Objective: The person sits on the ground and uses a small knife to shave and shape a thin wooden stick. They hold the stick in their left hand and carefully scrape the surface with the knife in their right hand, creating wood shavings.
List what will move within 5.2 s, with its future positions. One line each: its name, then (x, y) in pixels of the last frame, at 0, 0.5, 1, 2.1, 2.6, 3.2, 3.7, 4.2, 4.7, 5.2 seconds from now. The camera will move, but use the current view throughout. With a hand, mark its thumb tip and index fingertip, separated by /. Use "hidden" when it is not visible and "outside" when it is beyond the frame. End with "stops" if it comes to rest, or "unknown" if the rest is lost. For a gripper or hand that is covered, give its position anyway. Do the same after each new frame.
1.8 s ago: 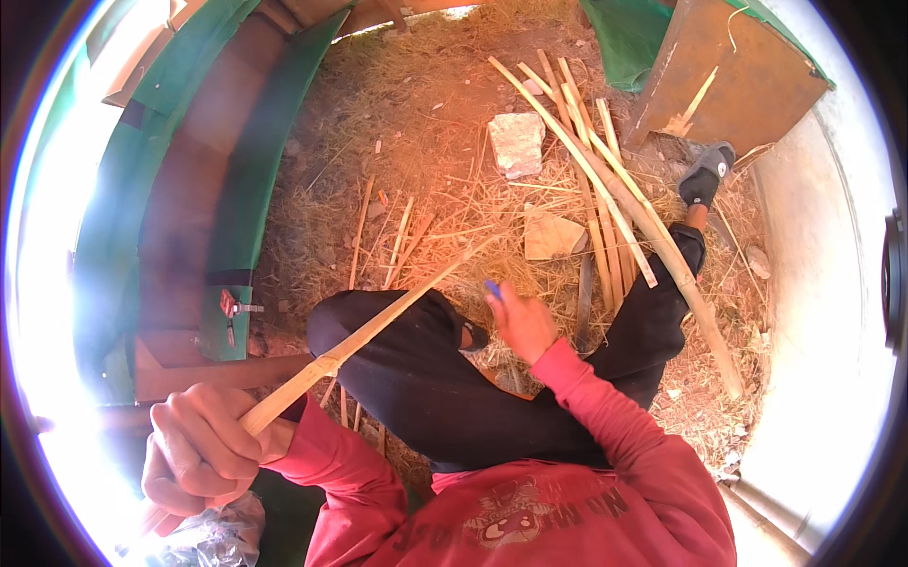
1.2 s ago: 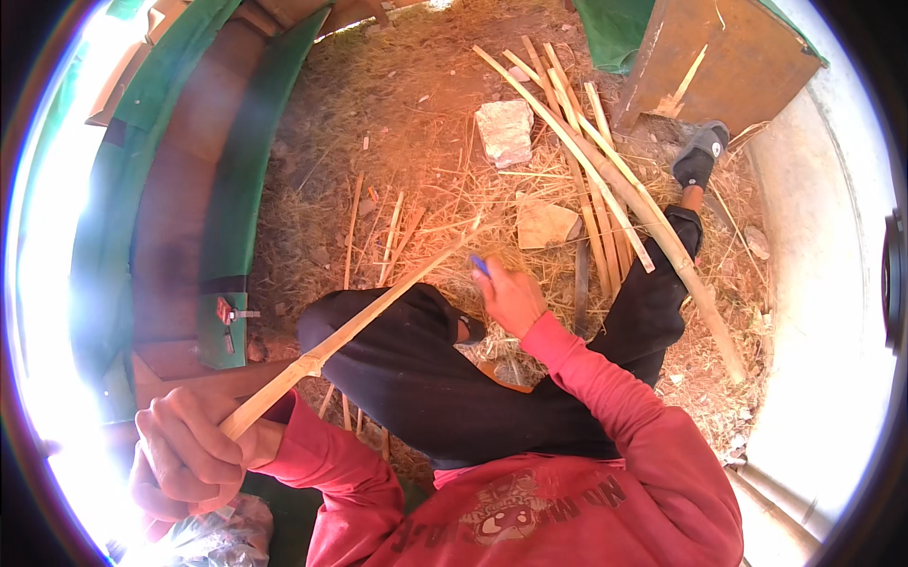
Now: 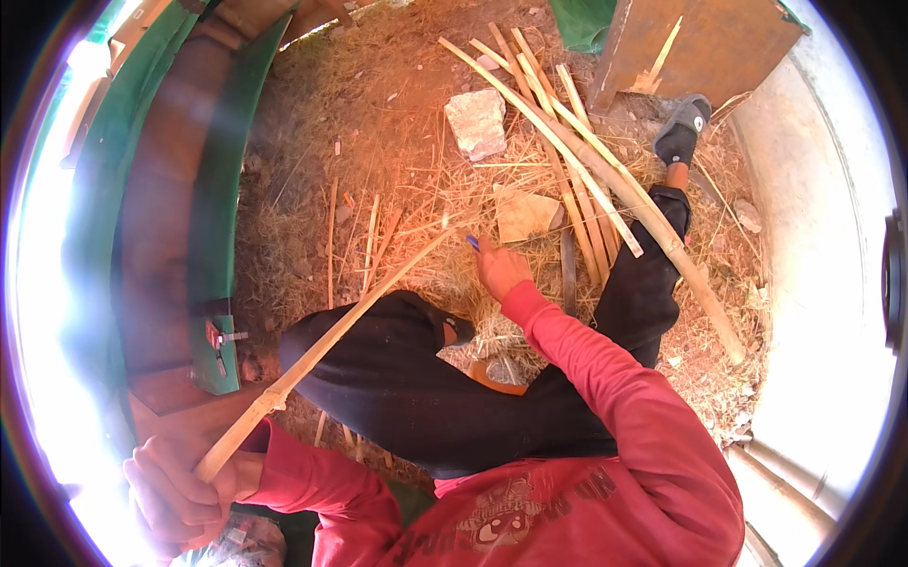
thin flat bamboo strip: (309, 360) (294, 340) (308, 394) (329, 448) (329, 433) (312, 441) (308, 435) (307, 414) (302, 402) (293, 385)
small blue-handled knife: (470, 240) (477, 267) (380, 348) (457, 300) (419, 324) (436, 301) (447, 292) (471, 268) (451, 255) (398, 328)
left hand: outside/(182, 544) (125, 527)/(149, 507) outside/(205, 563) outside outside outside outside/(233, 561) outside/(220, 552) outside/(206, 546) (157, 559)/(183, 529)
right hand: (482, 252)/(487, 245) (476, 287)/(485, 285) (404, 373)/(420, 361) (456, 321)/(468, 310) (436, 335)/(448, 322) (444, 323)/(454, 307) (451, 310)/(462, 300) (473, 287)/(481, 275) (473, 273)/(479, 262) (412, 345)/(423, 334)

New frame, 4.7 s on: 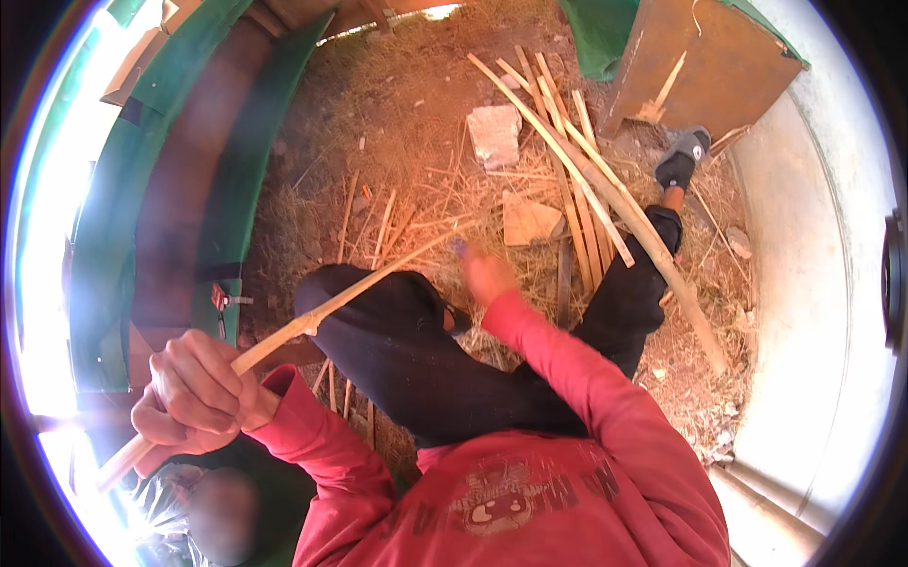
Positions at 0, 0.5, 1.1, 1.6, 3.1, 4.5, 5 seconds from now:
thin flat bamboo strip: (326, 309) (319, 298) (319, 301) (312, 310) (319, 301) (310, 320) (288, 297)
small blue-handled knife: (460, 247) (409, 289) (403, 273) (385, 283) (417, 271) (440, 261) (437, 237)
left hand: (138, 473)/(186, 439) (124, 448)/(167, 415) (132, 448)/(169, 402) (131, 451)/(169, 402) (122, 442)/(169, 396) (129, 442)/(175, 408) (114, 399)/(153, 346)
right hand: (477, 265)/(484, 256) (421, 304)/(430, 299) (410, 293)/(426, 288) (402, 291)/(419, 284) (429, 286)/(443, 283) (444, 274)/(458, 271) (439, 256)/(450, 250)

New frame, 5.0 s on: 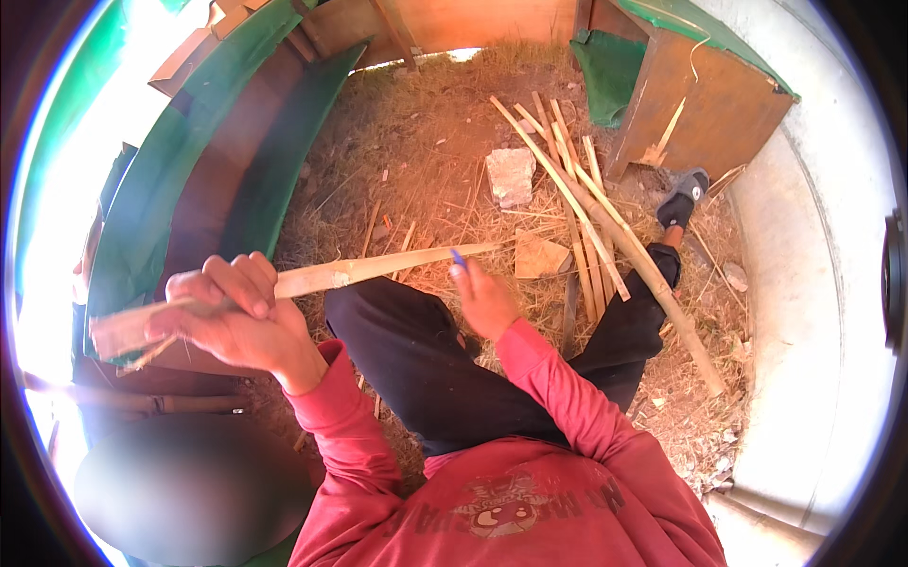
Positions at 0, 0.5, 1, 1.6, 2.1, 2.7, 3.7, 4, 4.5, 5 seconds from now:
thin flat bamboo strip: (346, 271) (355, 285) (359, 283) (364, 266) (369, 268) (361, 290) (343, 271) (343, 274) (353, 280) (367, 279)
small blue-handled knife: (457, 257) (445, 273) (473, 263) (485, 263) (483, 262) (482, 262) (483, 252) (480, 252) (481, 267) (424, 284)
left hand: (151, 339)/(210, 294) (155, 381)/(214, 334) (155, 375)/(218, 332) (140, 340)/(206, 316) (141, 328)/(199, 334) (149, 365)/(199, 362) (132, 348)/(177, 332) (131, 342)/(181, 328) (137, 332)/(183, 337) (155, 371)/(219, 341)
right hand: (458, 272)/(466, 269) (449, 287)/(461, 288) (473, 274)/(483, 273) (485, 264)/(496, 267) (514, 298)/(523, 294) (483, 270)/(494, 272) (482, 255)/(490, 266) (480, 256)/(490, 259) (482, 276)/(488, 281) (426, 302)/(442, 301)

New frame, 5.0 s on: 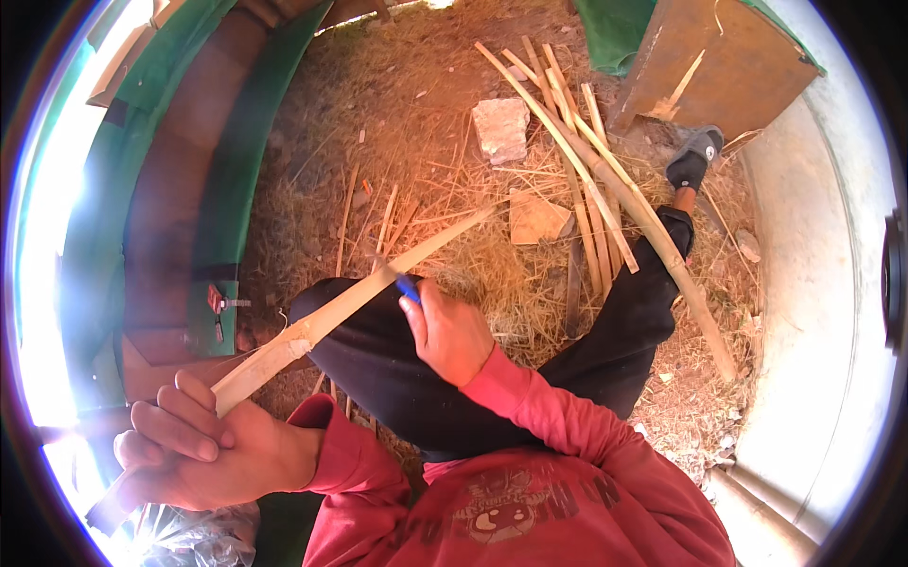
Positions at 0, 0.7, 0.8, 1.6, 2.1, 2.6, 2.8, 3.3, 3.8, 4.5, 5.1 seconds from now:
thin flat bamboo strip: (318, 325) (320, 335) (318, 340) (338, 352) (325, 364) (338, 386) (332, 379) (345, 379) (352, 390) (372, 407) (383, 401)
small blue-handled knife: (403, 283) (418, 277) (395, 288) (382, 339) (404, 303) (394, 336) (456, 289) (411, 325) (408, 322) (419, 353) (420, 352)
left hand: (125, 495)/(164, 457) (132, 500)/(160, 448) (137, 509)/(163, 457) (170, 552)/(211, 514) (178, 548)/(218, 510) outside/(243, 530) (197, 562)/(234, 521) outside/(243, 531) outside/(252, 535) outside/(291, 553) outside/(292, 560)
right hand: (407, 305)/(426, 302) (415, 301)/(434, 292) (410, 302)/(427, 293) (389, 357)/(412, 349) (418, 313)/(440, 314) (399, 353)/(418, 345) (450, 310)/(465, 310) (414, 333)/(434, 332) (418, 339)/(437, 344) (431, 365)/(449, 363) (423, 364)/(444, 358)

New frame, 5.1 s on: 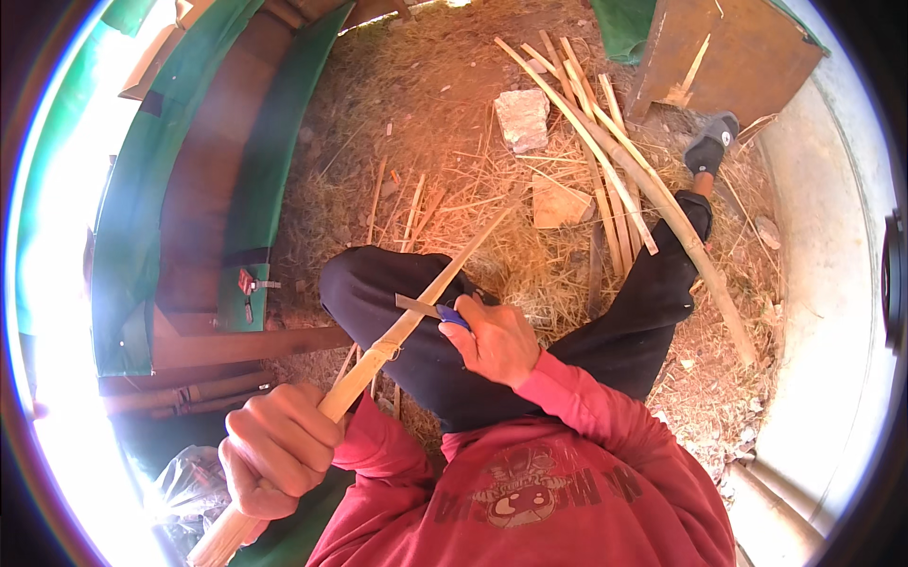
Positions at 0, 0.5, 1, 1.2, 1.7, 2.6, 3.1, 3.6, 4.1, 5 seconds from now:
thin flat bamboo strip: (400, 332) (386, 325) (367, 321) (378, 321) (377, 315) (369, 315) (371, 319) (375, 317) (372, 305) (356, 297)
small blue-handled knife: (441, 312) (439, 292) (540, 254) (450, 272) (544, 248) (469, 266) (451, 272) (475, 255) (489, 241) (491, 229)
left hand: (253, 533)/(292, 491) (221, 515)/(271, 471) (199, 494)/(249, 450) (213, 506)/(259, 464) (212, 499)/(253, 464) (225, 480)/(249, 463) (214, 495)/(250, 468) (228, 493)/(254, 471) (219, 496)/(252, 463) (203, 486)/(248, 453)
right hand: (443, 322)/(465, 321) (448, 301)/(466, 307) (527, 263)/(534, 272) (463, 283)/(476, 292) (539, 254)/(547, 266) (470, 265)/(486, 277) (464, 265)/(482, 273) (479, 259)/(495, 272) (483, 251)/(499, 260) (496, 232)/(510, 239)

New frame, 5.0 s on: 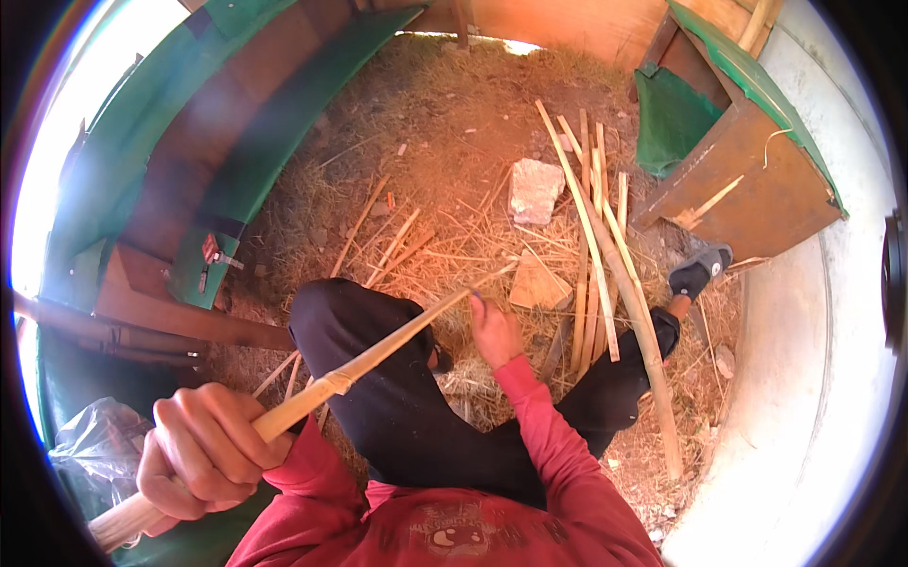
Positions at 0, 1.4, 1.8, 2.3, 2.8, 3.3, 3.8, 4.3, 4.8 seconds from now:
thin flat bamboo strip: (355, 369) (319, 301) (331, 327) (334, 345) (352, 354) (352, 357) (343, 355) (348, 349) (353, 356)
small blue-handled knife: (474, 293) (511, 270) (406, 325) (400, 339) (443, 323) (430, 332) (464, 317) (475, 312) (444, 321)
left hand: (161, 529)/(210, 502) (84, 367)/(135, 344) (100, 443)/(160, 429) (120, 472)/(175, 448) (126, 482)/(185, 459) (129, 484)/(185, 463) (136, 485)/(183, 463) (138, 485)/(181, 459) (172, 485)/(194, 476)
right hand: (479, 299)/(488, 308) (511, 275)/(511, 283) (409, 344)/(415, 330) (407, 365)/(418, 348) (434, 342)/(448, 337) (442, 341)/(454, 336) (458, 331)/(471, 325) (461, 324)/(471, 322) (452, 330)/(462, 325)

